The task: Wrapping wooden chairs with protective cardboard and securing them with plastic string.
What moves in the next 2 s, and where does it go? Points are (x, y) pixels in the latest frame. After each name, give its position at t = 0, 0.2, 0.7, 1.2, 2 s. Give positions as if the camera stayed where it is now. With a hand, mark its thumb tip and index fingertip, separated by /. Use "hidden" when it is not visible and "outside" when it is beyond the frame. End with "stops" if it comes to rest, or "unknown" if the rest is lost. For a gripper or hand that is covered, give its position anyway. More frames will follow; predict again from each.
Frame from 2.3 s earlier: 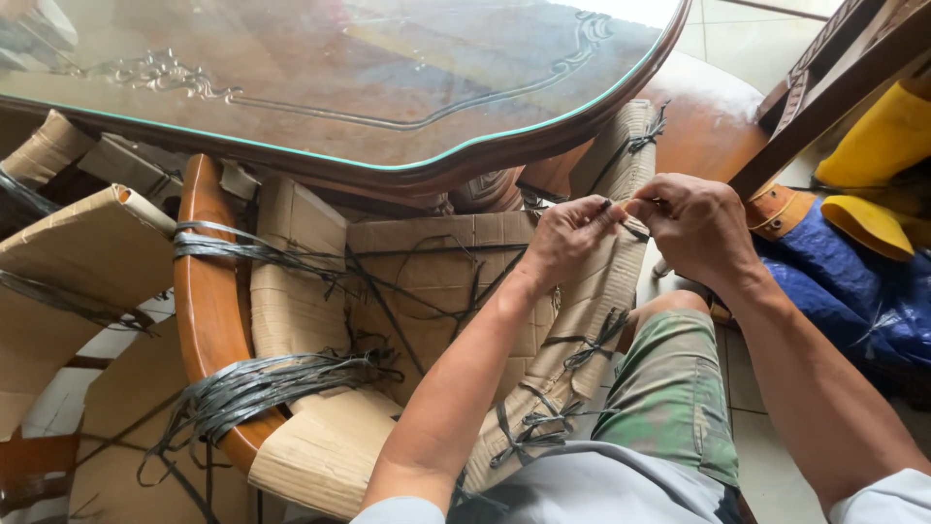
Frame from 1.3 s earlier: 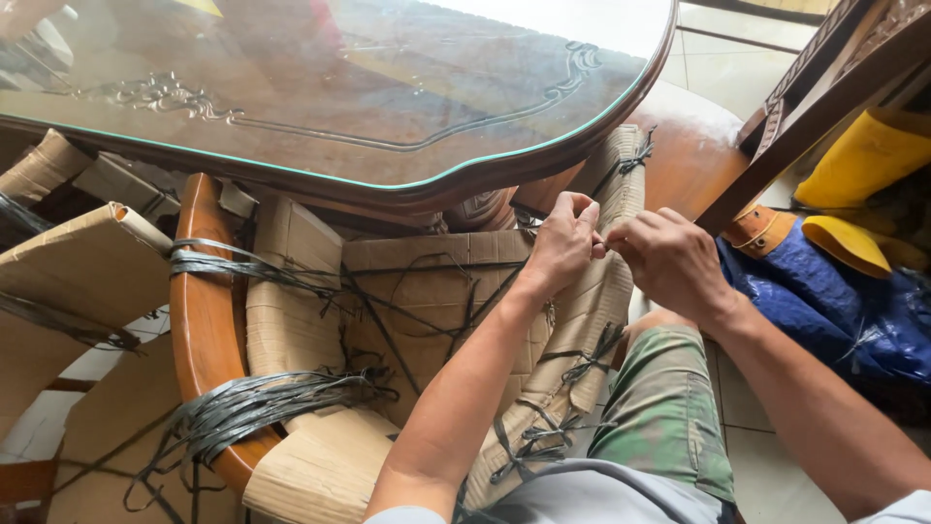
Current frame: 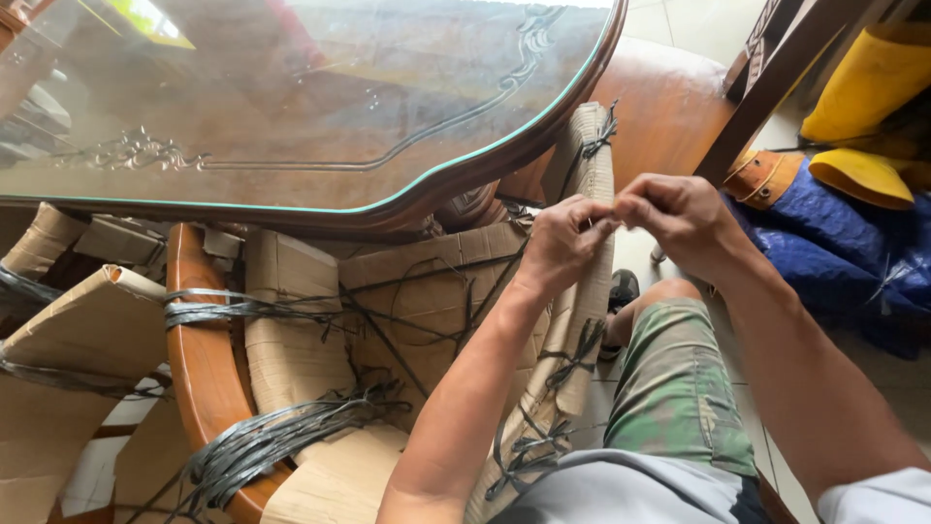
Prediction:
dark plastic string piece: (611, 218) (608, 204) (594, 195) (592, 197) (603, 202)
left hand: (619, 221)/(617, 215) (616, 213)/(616, 211) (603, 195)/(590, 181) (602, 218)/(589, 178) (607, 223)/(599, 218)
right hand: (621, 191)/(611, 207) (620, 174)/(601, 172) (607, 206)/(611, 200) (609, 197)/(604, 197) (613, 200)/(612, 215)

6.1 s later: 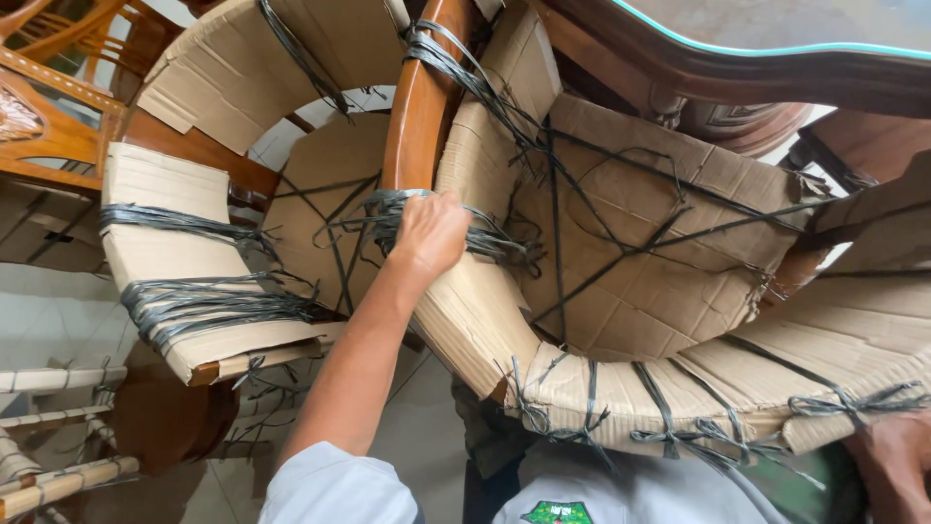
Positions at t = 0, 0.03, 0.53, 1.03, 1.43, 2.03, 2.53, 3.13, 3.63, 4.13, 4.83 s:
dark plastic string piece: (425, 204) (425, 204) (501, 89) (775, 138) (700, 162) (618, 89) (598, 71) (672, 127) (696, 156) (674, 158) (610, 151)
left hand: (446, 225)/(451, 232) (450, 226)/(452, 231) (508, 63)/(498, 100) (760, 146)/(714, 186) (705, 176)/(687, 192) (522, 29)/(537, 74) (514, 32)/(543, 58) (669, 104)/(674, 137) (639, 222)/(625, 212) (624, 136)/(621, 157) (468, 96)/(476, 106)
right hand: (837, 402)/(866, 382) (834, 401)/(872, 386) (837, 398)/(929, 403) unknown

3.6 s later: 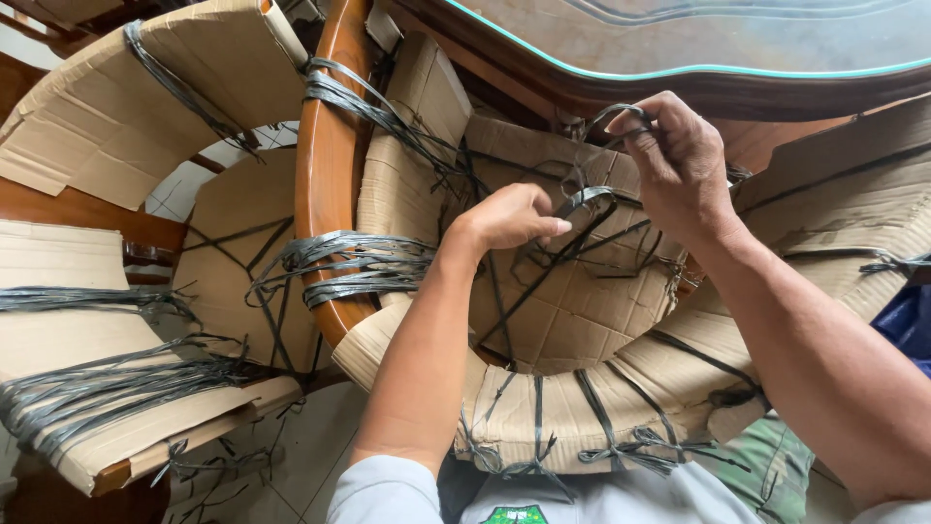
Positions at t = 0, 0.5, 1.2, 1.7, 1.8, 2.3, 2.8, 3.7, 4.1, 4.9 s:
dark plastic string piece: (599, 160) (581, 163) (524, 160) (561, 151) (561, 144) (571, 168) (585, 174) (608, 163) (636, 171) (677, 288)
left hand: (561, 227)/(548, 218) (528, 151)/(529, 171) (376, 122)/(387, 131) (433, 158)/(412, 107) (493, 183)/(494, 121) (526, 132)/(537, 94) (566, 165)/(556, 100) (597, 166)/(597, 171) (619, 184)/(617, 187) (650, 280)/(649, 280)
right hand: (623, 123)/(618, 132) (625, 166)/(639, 189) (662, 193)/(676, 193) (612, 149)/(614, 179) (607, 142)/(612, 179) (609, 174)/(619, 194) (615, 141)/(602, 98) (615, 124)/(645, 174) (656, 112)/(662, 106) (796, 331)/(794, 311)

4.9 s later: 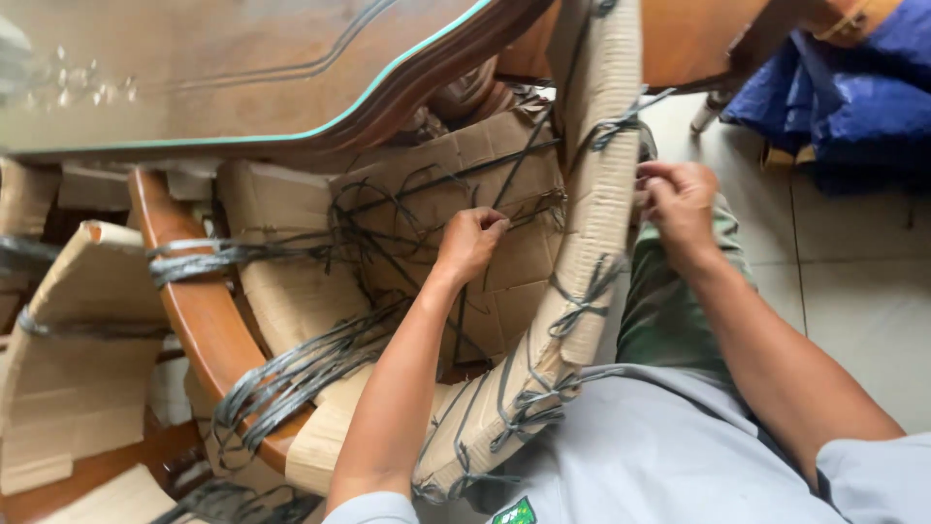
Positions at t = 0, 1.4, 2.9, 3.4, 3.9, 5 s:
dark plastic string piece: (531, 214) (646, 206) (582, 198) (582, 200) (592, 188) (598, 186)
left hand: (503, 224)/(508, 221) (467, 202)/(437, 235) (574, 215)/(571, 214) (574, 212)/(573, 210) (573, 198)/(573, 196) (574, 199)/(574, 198)
right hand: (651, 181)/(639, 165) (726, 187)/(714, 204) (606, 207)/(604, 199) (595, 217)/(597, 155) (639, 182)/(641, 218) (632, 177)/(626, 199)

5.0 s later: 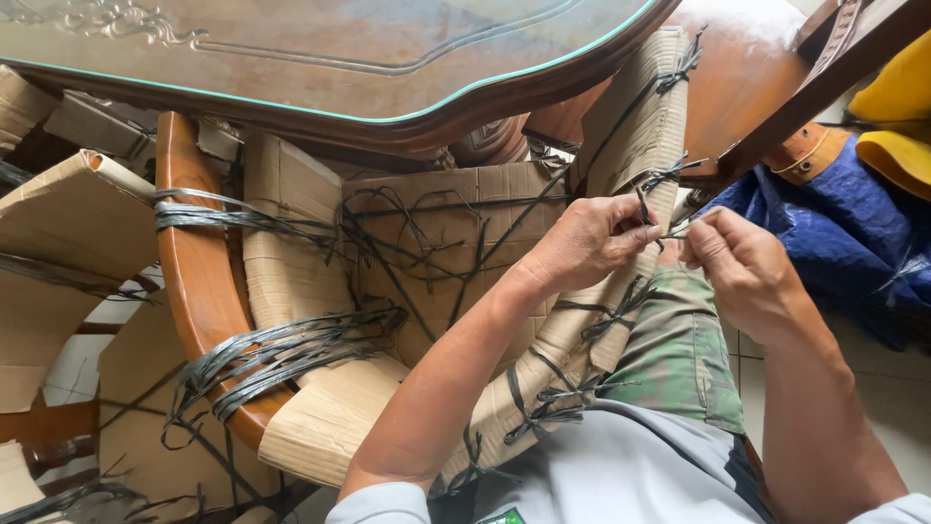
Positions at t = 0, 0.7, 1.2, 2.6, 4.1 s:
dark plastic string piece: (669, 233) (651, 225) (663, 233) (650, 220) (656, 246)
left hand: (654, 238)/(650, 238) (650, 230)/(645, 233) (655, 232)/(644, 240) (648, 206)/(640, 225) (634, 255)/(625, 252)
right hand: (696, 231)/(685, 249) (671, 240)/(672, 237) (689, 232)/(682, 258) (667, 231)/(671, 227) (676, 248)/(677, 245)

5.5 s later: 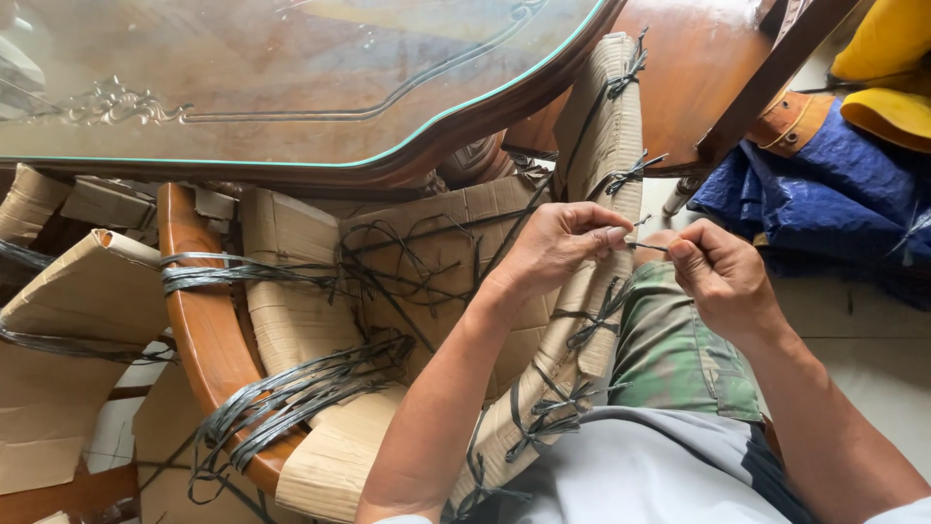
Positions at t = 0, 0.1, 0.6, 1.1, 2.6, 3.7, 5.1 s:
dark plastic string piece: (640, 245) (640, 245) (636, 223) (630, 233) (637, 225) (652, 233) (643, 250)
left hand: (621, 238)/(629, 231) (623, 244)/(632, 234) (633, 244)/(637, 234) (632, 229)/(624, 226) (619, 231)/(596, 199) (657, 219)/(643, 242) (640, 245)/(638, 245)
right hand: (674, 247)/(674, 262) (671, 247)/(670, 261) (652, 232)/(640, 220) (640, 238)/(642, 228) (646, 219)/(659, 183) (648, 234)/(641, 249) (661, 237)/(655, 257)

